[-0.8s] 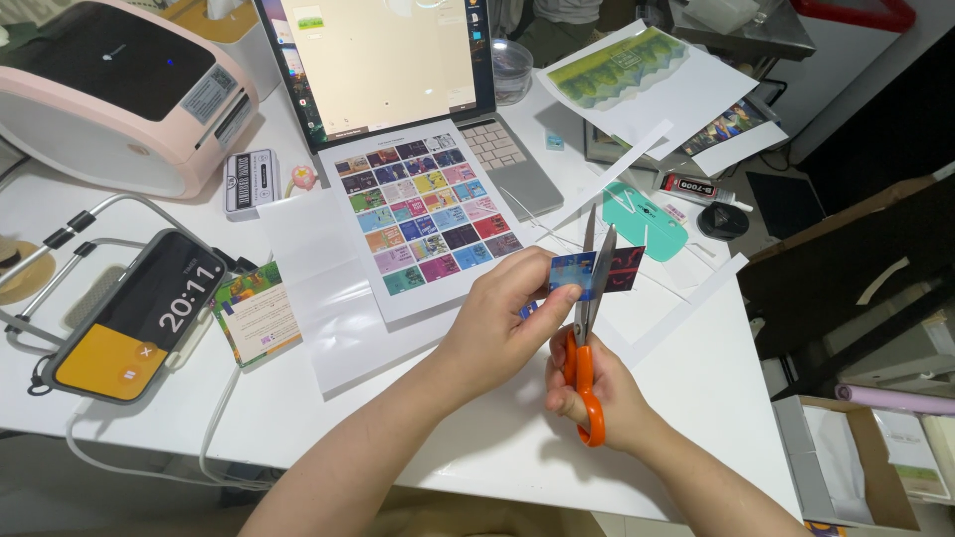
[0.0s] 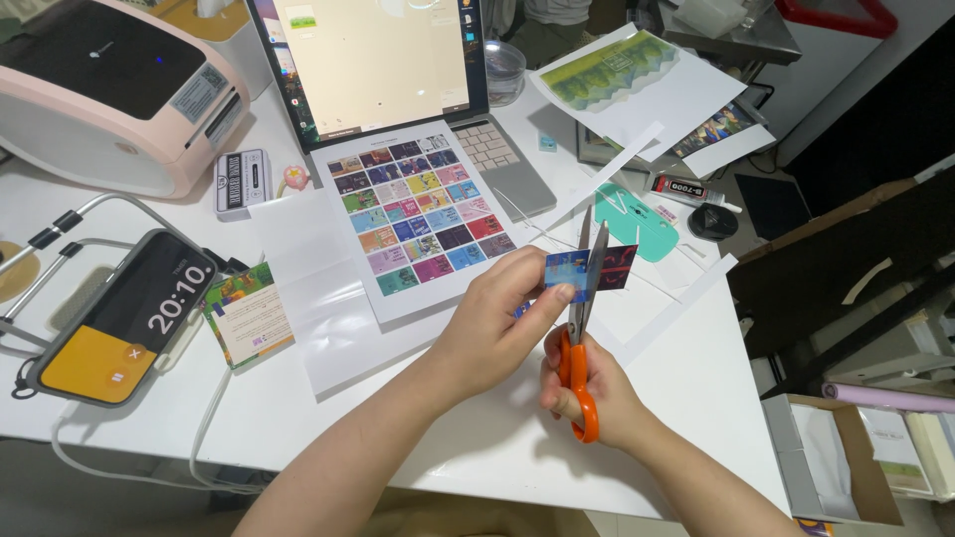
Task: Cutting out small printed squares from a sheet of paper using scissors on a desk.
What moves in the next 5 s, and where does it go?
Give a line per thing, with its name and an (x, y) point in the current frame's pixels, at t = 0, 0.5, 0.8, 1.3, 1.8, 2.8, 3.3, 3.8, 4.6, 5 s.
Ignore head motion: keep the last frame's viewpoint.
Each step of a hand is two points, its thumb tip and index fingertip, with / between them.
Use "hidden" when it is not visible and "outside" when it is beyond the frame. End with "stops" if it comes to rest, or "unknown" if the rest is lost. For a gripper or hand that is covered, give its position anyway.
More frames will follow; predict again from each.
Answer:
blue printed square: (566, 274) (565, 291) stops
dark red printed square: (615, 267) (619, 289) (622, 292) (622, 291) (623, 291) (622, 289) (621, 290) (623, 291) (621, 288) (616, 283)
left hand: (562, 286)/(533, 311) (564, 292)/(541, 320) (569, 296)/(551, 324) stops
right hand: (541, 395)/(555, 367) (561, 426)/(559, 381) (565, 426)/(555, 372) (567, 426)/(561, 377) (563, 422)/(562, 376) (567, 426)/(563, 373) (559, 421)/(561, 374) (556, 416)/(560, 376) (545, 407)/(560, 376) (543, 399)/(547, 362)

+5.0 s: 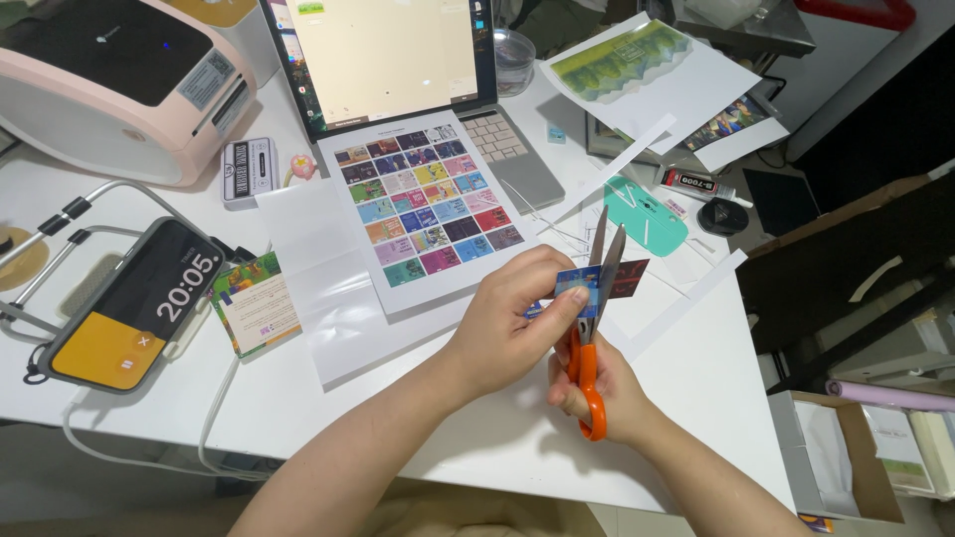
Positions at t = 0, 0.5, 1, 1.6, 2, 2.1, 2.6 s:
orange-handled scissors: (588, 328) (583, 320) (655, 268) (643, 271) (652, 265) stops
blue printed square: (577, 288) (579, 283) (546, 323) (541, 330) stops
dark red printed square: (627, 279) (586, 290) (559, 297) stops
white printed square: hidden hidden hidden hidden (557, 238) (568, 246) (540, 312)
left hand: (577, 289)/(558, 318) (573, 279)/(569, 300) (535, 325)/(546, 294) (513, 294)/(541, 284) (555, 255)/(557, 238) (562, 267)/(565, 242) (524, 314)/(536, 299)
right hand: (550, 394)/(554, 356) (539, 381)/(559, 357) (591, 306)/(619, 300) stops

